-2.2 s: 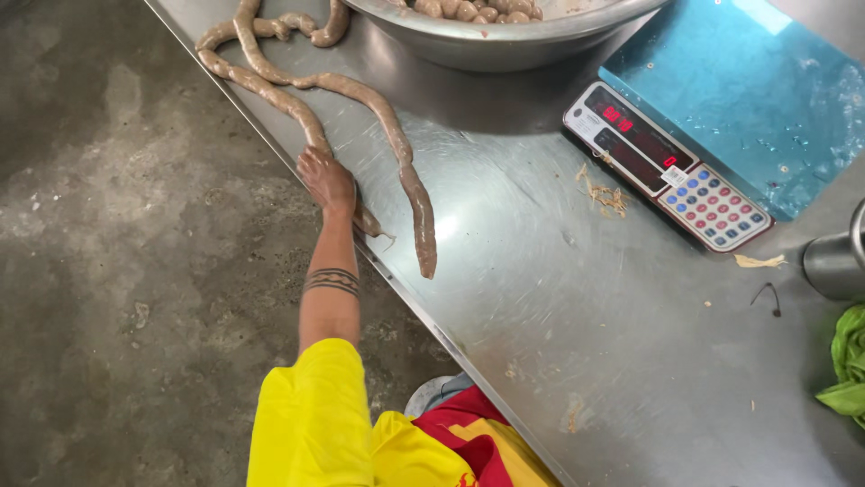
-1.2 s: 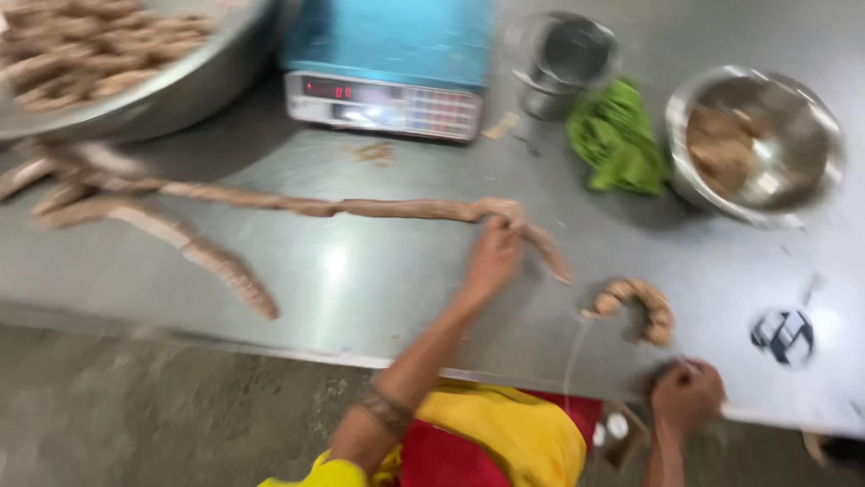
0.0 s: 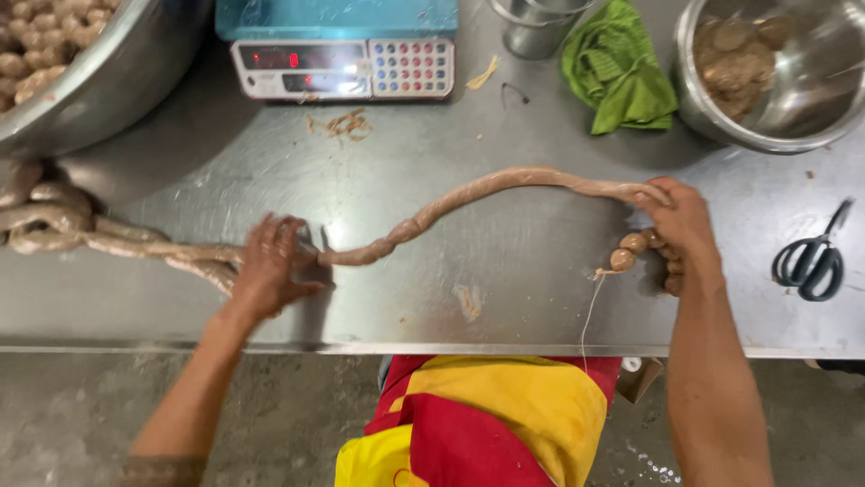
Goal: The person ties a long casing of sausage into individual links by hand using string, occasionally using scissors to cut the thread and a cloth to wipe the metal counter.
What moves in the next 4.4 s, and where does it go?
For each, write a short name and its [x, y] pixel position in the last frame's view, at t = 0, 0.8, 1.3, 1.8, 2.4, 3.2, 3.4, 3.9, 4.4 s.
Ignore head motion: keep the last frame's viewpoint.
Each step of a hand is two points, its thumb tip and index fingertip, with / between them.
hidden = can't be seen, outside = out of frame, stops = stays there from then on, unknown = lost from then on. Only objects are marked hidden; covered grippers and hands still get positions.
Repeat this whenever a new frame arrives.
long stuffed sausage casing: [354, 256] [412, 233] [402, 238] [429, 232] [437, 223] [442, 226] [445, 225] [444, 232] [437, 222]
left hand: [324, 292]/[309, 218] [377, 263]/[359, 225] [375, 265]/[369, 247] [365, 256]/[362, 239] [591, 254]/[600, 191] [591, 259]/[615, 197] [592, 265]/[618, 205] [582, 257]/[621, 215] [580, 227]/[583, 249]
right hand: [637, 199]/[642, 188] [358, 250]/[357, 210] [441, 210]/[453, 171] [573, 198]/[600, 157] [593, 239]/[614, 216] [599, 258]/[593, 251] [594, 255]/[588, 253] [601, 253]/[592, 259] [614, 251]/[609, 255]

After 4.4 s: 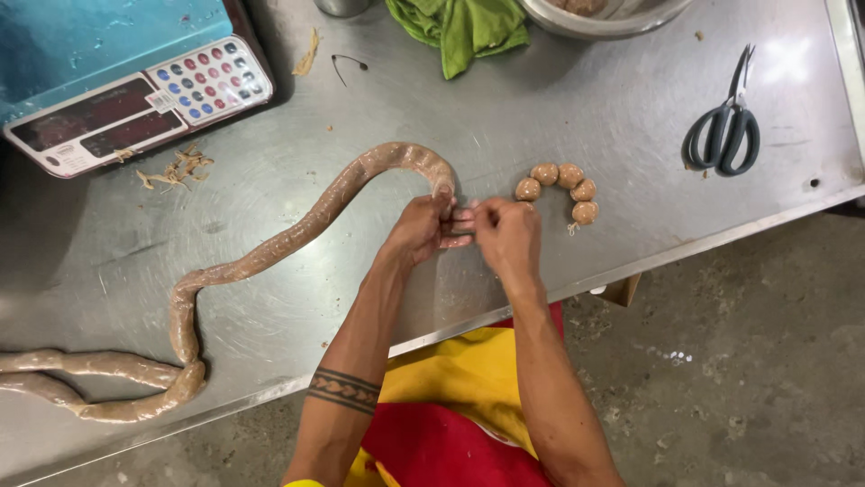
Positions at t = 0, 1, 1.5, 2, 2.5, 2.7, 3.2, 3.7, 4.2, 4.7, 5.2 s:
long stuffed sausage casing: [264, 257] [293, 244] [279, 248] [270, 248] [276, 250] [277, 252] [272, 253] [269, 259] [267, 258] [273, 255] [274, 249]
white tying string: hidden [492, 277] [480, 246] [477, 252] [539, 269] [575, 289] [525, 266] [487, 272] [497, 307] [482, 286] [488, 286]
left hand: [443, 185]/[457, 205] outside [473, 201]/[464, 201] [439, 189]/[437, 199] [464, 210]/[457, 220] [470, 214]/[465, 221] [481, 230]/[472, 237] [465, 252]/[465, 258] [494, 290]/[497, 283] [492, 252]/[464, 253] [466, 260]/[466, 265]
right hand: [469, 205]/[472, 207] [490, 329]/[491, 326] [527, 289]/[512, 281] [527, 315]/[514, 311] [629, 347]/[616, 342] [699, 390]/[686, 383] [562, 315]/[579, 286] [513, 310]/[503, 300] [517, 336]/[516, 327] [487, 296]/[478, 295] [517, 315]/[505, 308]

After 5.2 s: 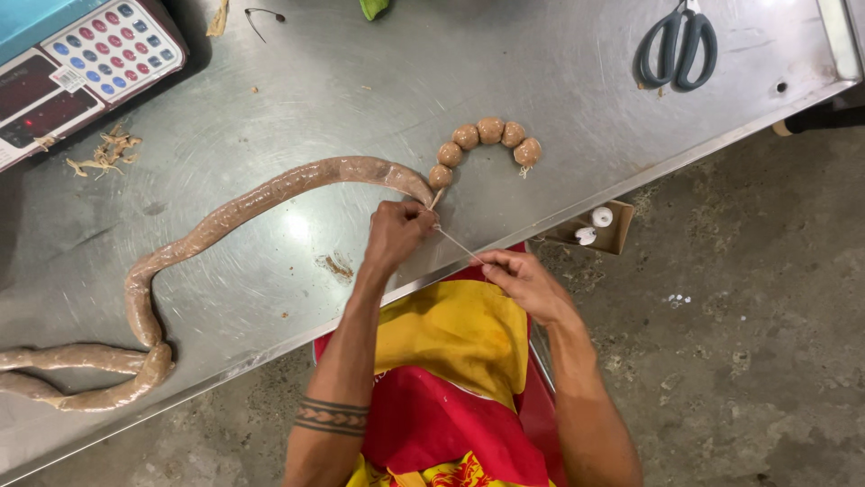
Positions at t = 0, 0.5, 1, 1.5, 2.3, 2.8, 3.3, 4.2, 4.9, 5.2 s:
white tying string: [459, 245] [491, 240] [456, 288] [473, 246] [502, 262] [515, 267] [448, 249] [487, 253] [429, 260] [450, 270]
left hand: [428, 217]/[430, 222] [424, 209]/[420, 215] [438, 282]/[460, 274] [427, 221]/[392, 215] [418, 236]/[421, 233] [409, 221]/[408, 228] [434, 302]/[447, 291] [425, 235]/[429, 234] [431, 316]/[449, 317] [435, 251]/[416, 247]
right hand: [483, 268]/[472, 263] [558, 260]/[548, 269] [490, 319]/[474, 309] [552, 258]/[547, 246] [596, 307]/[574, 302] [616, 322]/[604, 308] [495, 335]/[473, 331] [560, 287]/[542, 279] [464, 289]/[457, 273] [445, 287]/[442, 255]

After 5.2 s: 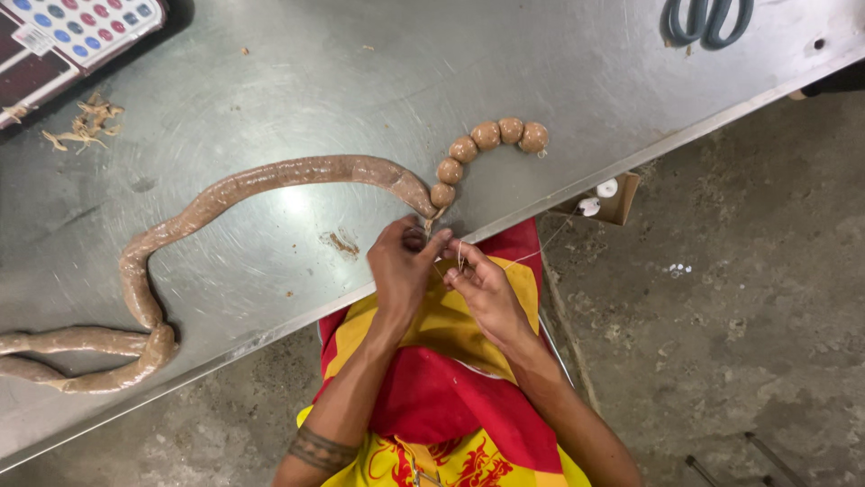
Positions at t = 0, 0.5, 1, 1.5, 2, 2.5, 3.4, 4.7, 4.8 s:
long stuffed sausage casing: [214, 200] [212, 206] [214, 208] [175, 222] [200, 178] [241, 211] [279, 210] [280, 178] [259, 190]
short chain of tied sausage links: [482, 135] [482, 135] [482, 135] [465, 138] outside outside stops
white tying string: [457, 254] [489, 249] [495, 260] [501, 149] [501, 149] [501, 149] [501, 149] [658, 182] [688, 130]
left hand: [440, 233]/[420, 230] [431, 227]/[428, 230] [364, 239]/[355, 217] [163, 246]/[159, 264] [189, 224]/[192, 235] [261, 258]/[247, 249] [277, 266]/[251, 243] [464, 43]/[496, 14] [447, 62]/outside
right hand: [451, 272]/[447, 238] [555, 283]/[538, 275] [588, 280]/[575, 275] [492, 162]/[476, 126] [584, 12]/outside [197, 283]/[171, 250] [515, 3]/outside outside outside

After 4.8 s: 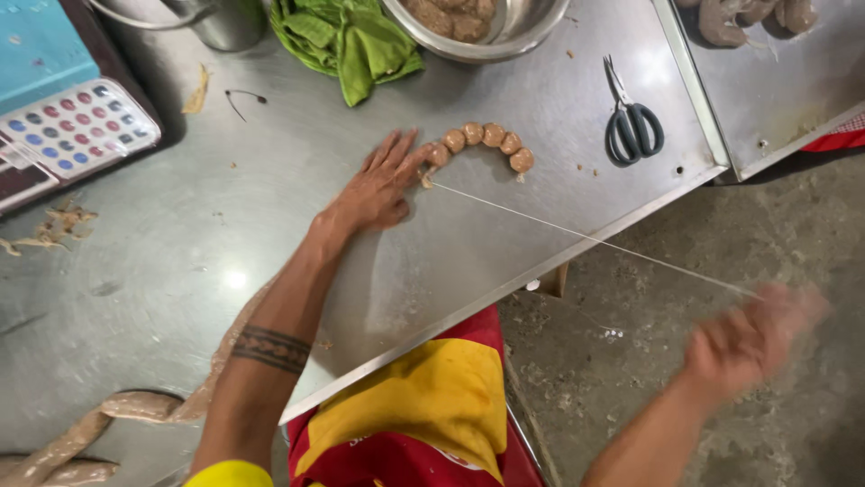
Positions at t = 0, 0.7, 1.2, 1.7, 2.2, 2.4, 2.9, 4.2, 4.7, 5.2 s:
long stuffed sausage casing: [236, 331] [260, 329] [175, 421] [158, 430] [256, 355] [248, 361] [162, 424] [150, 441] [211, 416] [203, 442]
white tying string: [592, 239] [485, 291] [500, 302] [540, 241] [478, 284] [457, 296] [464, 275] [433, 304] [387, 251] [467, 345]
left hand: [399, 197]/[431, 149] [385, 186]/[382, 168] [398, 204]/[403, 198] [371, 219]/[390, 196] [365, 213]/[359, 174] [365, 207]/[358, 193] [365, 235]/[382, 228] [337, 263]/[352, 254] [316, 268]/[282, 226] [311, 255]/[303, 234]
right hand: [772, 322]/[793, 299] [578, 407]/[563, 378] [617, 427]/[606, 422] [722, 315]/[748, 302] [367, 284]/[369, 219] [560, 419]/[548, 406] [672, 413]/[690, 422] [611, 442]/[608, 432] [392, 199]/[388, 169] [643, 458]/[619, 448]

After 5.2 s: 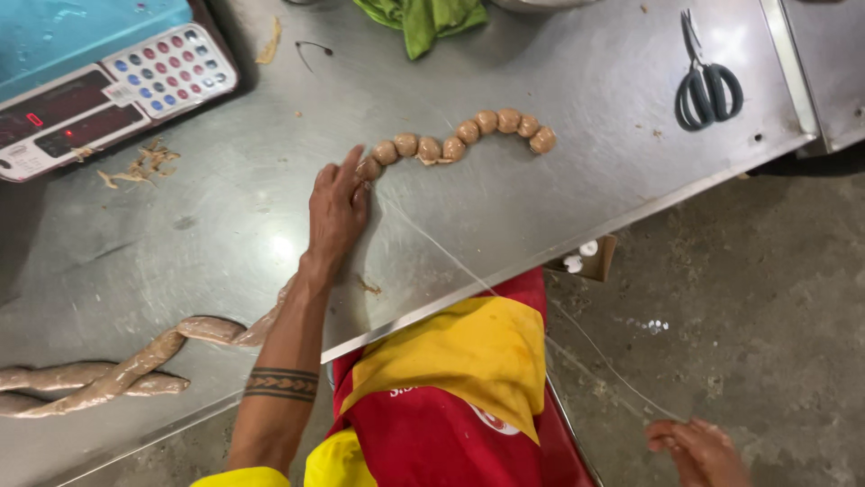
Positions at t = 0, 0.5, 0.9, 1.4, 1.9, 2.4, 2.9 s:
long stuffed sausage casing: [257, 331] [212, 330] [255, 332] [219, 327] [215, 330] [203, 338] [217, 333]
white tying string: [500, 296] [499, 215] [494, 248] [488, 287] [482, 299] [473, 200] [425, 290]
left hand: [362, 180]/[357, 157] [357, 215]/[377, 189] [344, 210]/[299, 167] [323, 191]/[310, 168] [338, 191]/[340, 192] [316, 229]/[305, 186] [304, 219]/[294, 207]
right hand: [670, 423]/[644, 412] [717, 305]/[745, 280] [381, 170]/[375, 160] [679, 422]/[665, 413] [671, 431]/[664, 435] [571, 182]/[597, 158] [552, 372]/[538, 357]

